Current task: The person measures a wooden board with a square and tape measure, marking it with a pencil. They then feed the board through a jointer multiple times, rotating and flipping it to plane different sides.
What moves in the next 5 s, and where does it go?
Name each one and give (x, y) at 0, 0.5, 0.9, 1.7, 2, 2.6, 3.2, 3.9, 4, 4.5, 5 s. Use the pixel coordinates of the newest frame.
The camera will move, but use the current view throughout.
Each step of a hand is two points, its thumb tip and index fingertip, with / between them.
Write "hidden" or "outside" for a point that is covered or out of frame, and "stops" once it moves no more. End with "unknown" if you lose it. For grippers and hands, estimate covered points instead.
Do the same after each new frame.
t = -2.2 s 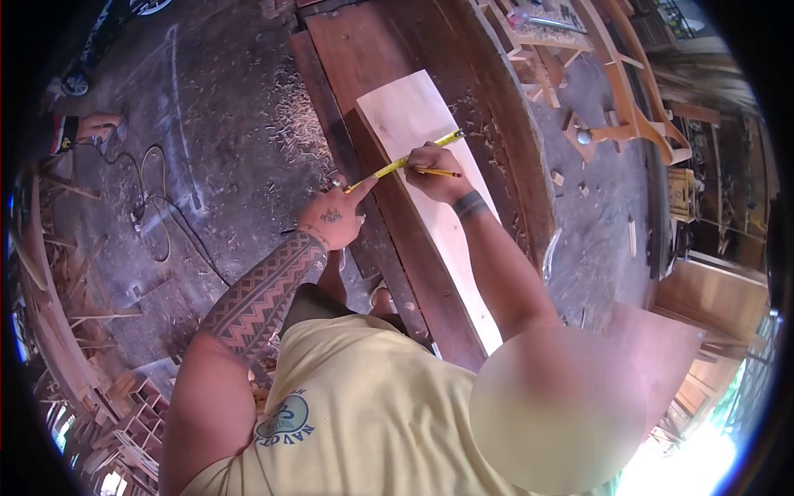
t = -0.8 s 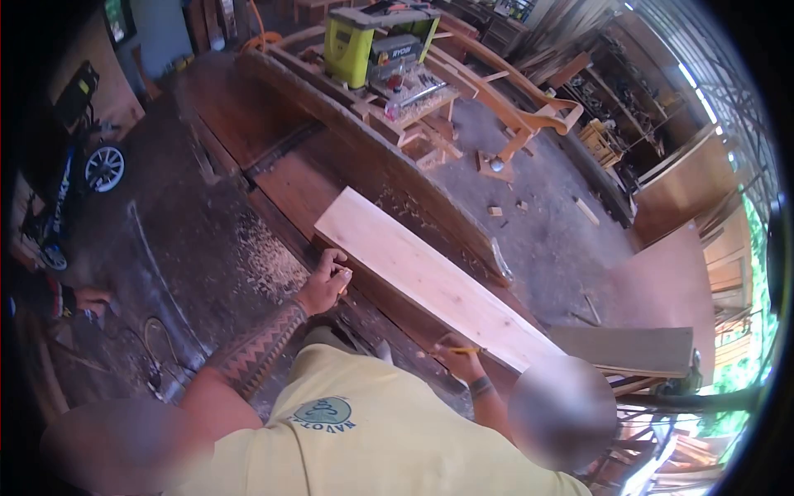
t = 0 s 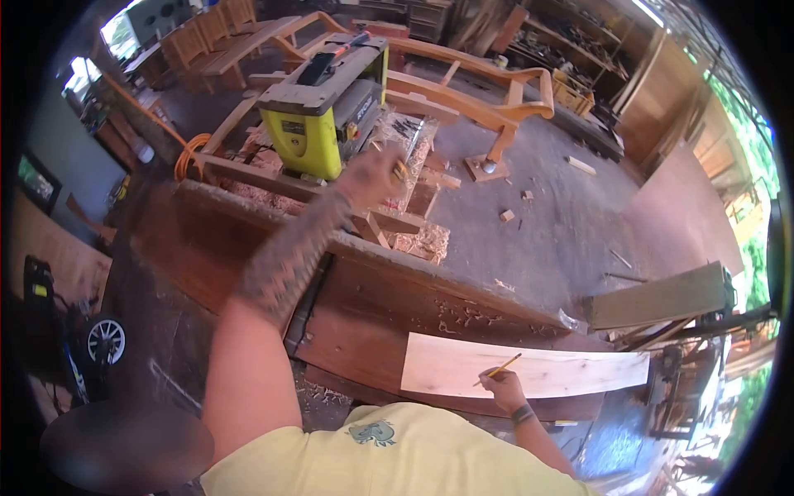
long pale wooden board: (533, 372) (533, 372) (533, 372) (533, 372) (533, 372) (533, 372) (565, 372) (559, 379) (558, 378) (534, 370) (513, 366)
tape measure with yellow blade: (396, 170) (309, 91) (299, 82) hidden hidden hidden hidden hidden hidden hidden hidden
yellow pencil: (499, 370) (480, 307) (451, 302) hidden hidden hidden hidden hidden hidden hidden hidden
left hand: (405, 189)/(402, 163) (321, 94)/(318, 80) (321, 91)/(318, 74) (487, 432)/(499, 422) (548, 458)/(555, 451) (583, 454)/(586, 448) (614, 402)/(610, 397) (633, 368)/(599, 386) (627, 368)/(596, 391) (592, 379)/(566, 403) (578, 375)/(546, 398)
right hand: (481, 379)/(480, 377) (470, 317)/(474, 303) (449, 311)/(446, 307) unknown

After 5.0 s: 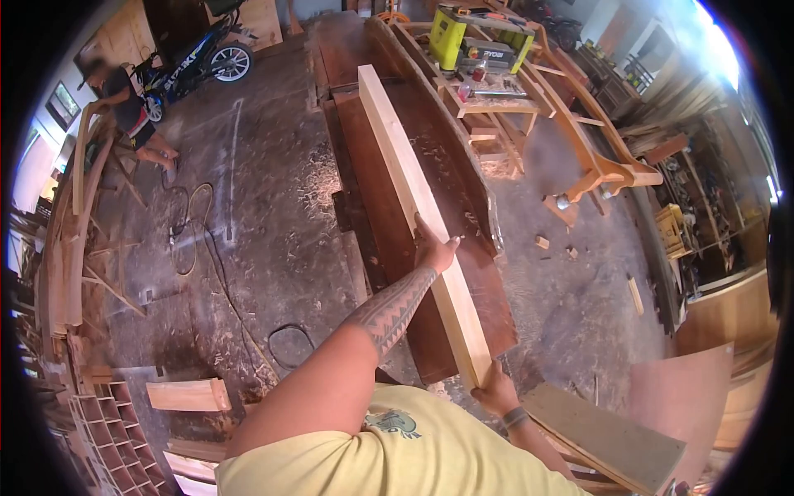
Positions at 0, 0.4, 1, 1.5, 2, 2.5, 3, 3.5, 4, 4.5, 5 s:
long pale wooden board: (423, 217) (420, 203) (424, 193) (421, 184) (419, 175) (419, 165) (419, 157) (418, 149) (417, 146) (413, 138) (402, 114)
left hand: (457, 239)/(412, 215) (447, 218)/(405, 197) (443, 203)/(401, 184) (438, 190)/(397, 171) (431, 175)/(391, 157) (425, 162)/(388, 145) (424, 153)/(387, 137) (423, 144)/(386, 131) (398, 189)/(383, 178) (384, 244)/(384, 204) (381, 244)/(383, 203)
right hand: (474, 391)/(493, 360) (467, 369)/(485, 340) (464, 350)/(481, 321) (459, 335)/(476, 307) (454, 316)/(474, 287) (449, 297)/(467, 270) (446, 281)/(463, 252) (444, 271)/(460, 245) (442, 256)/(457, 231) (435, 241)/(450, 224) (418, 192)/(431, 178)

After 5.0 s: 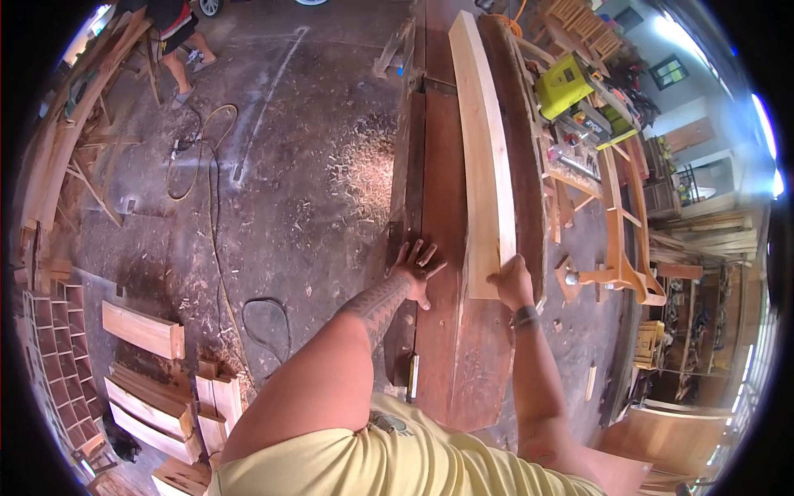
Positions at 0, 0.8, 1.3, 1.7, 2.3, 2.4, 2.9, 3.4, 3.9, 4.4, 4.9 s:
long pale wooden board: (488, 146) (489, 257) (476, 341) (500, 353) (500, 304) (501, 299) (500, 282) (500, 269) (500, 251) (500, 234) (500, 218)
left hand: (425, 309)/(444, 262) (512, 255)/(466, 228) (493, 361)/(461, 321) (508, 399)/(485, 359) (512, 363)/(478, 342) (513, 359)/(479, 337) (516, 345)/(480, 322) (516, 332)/(480, 310) (516, 319)/(482, 294) (517, 304)/(484, 276) (518, 284)/(485, 259)
right hand: (490, 280)/(509, 270) (487, 411)/(507, 387) (465, 477)/(487, 455) (466, 482)/(490, 464) (474, 451)/(495, 431) (475, 446)/(499, 425) (477, 433)/(504, 411) (478, 424)/(504, 402) (480, 411)/(507, 389) (483, 397)/(505, 378) (485, 379)/(508, 358)

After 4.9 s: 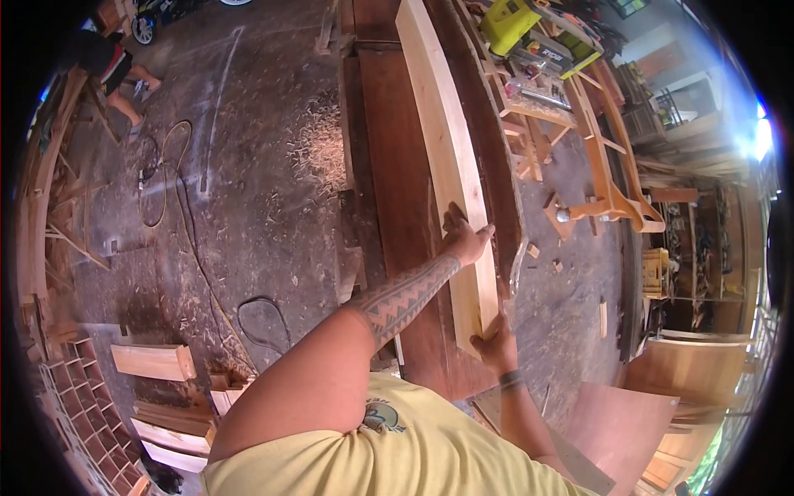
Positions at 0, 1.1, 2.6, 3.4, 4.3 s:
long pale wooden board: (454, 161) (440, 114) (456, 141) (527, 207) (431, 184)
left hand: (490, 229)/(449, 208) (402, 236)/(401, 202) (405, 215)/(404, 205) (409, 317)/(481, 343) (326, 342)/(335, 337)
right hand: (474, 338)/(495, 311) (468, 274)/(492, 244) (524, 263)/(507, 246) (629, 251)/(579, 225) (468, 360)/(499, 310)

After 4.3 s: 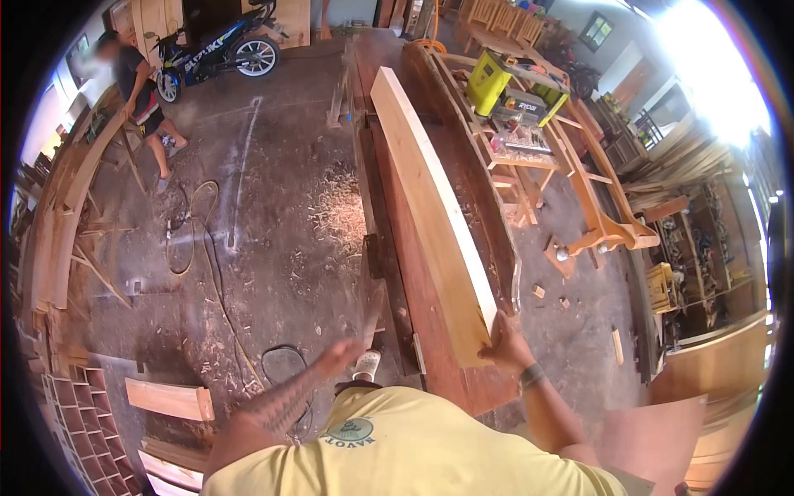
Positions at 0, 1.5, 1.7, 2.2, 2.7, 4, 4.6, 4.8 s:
long pale wooden board: (437, 217) (482, 293) (482, 291) (473, 270) (461, 252) (449, 214) (445, 203) (443, 197)
left hand: (358, 352)/(365, 351) (516, 326)/(505, 299) (518, 322)/(505, 299) (509, 297)/(504, 277) (402, 259)/(380, 240) stops
right hand: (482, 355)/(502, 311) (493, 435)/(514, 403) (495, 431)/(515, 399) (490, 414)/(511, 383) (488, 401)/(510, 369) (484, 352)/(494, 320) (480, 327)/(489, 294) (478, 315)/(485, 282)

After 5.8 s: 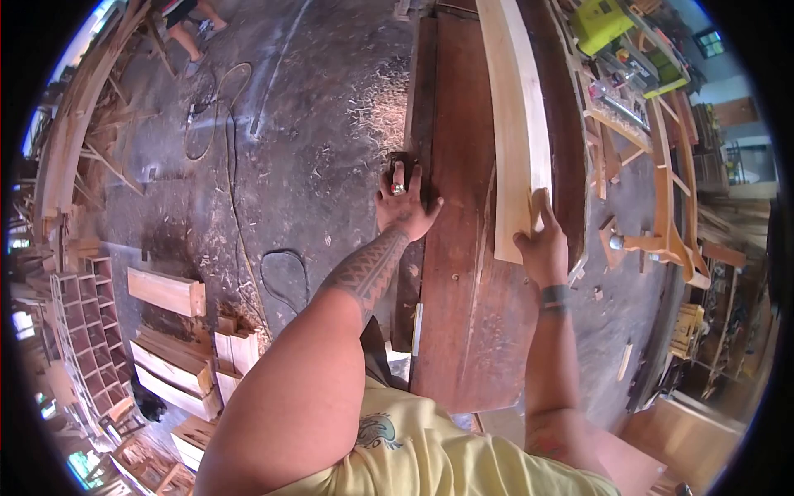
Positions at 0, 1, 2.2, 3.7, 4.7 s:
long pale wooden board: (517, 102) (515, 63) outside (562, 327) (667, 370)
left hand: (437, 202)/(416, 166) (434, 197)/(415, 157) (442, 140)/(403, 122) (425, 365)/(509, 386) (522, 416)/(672, 370)
right hand: (522, 234)/(545, 191) (520, 175)/(540, 134) (508, 64)/(518, 39) (552, 423)/(558, 364) (682, 405)/(669, 378)

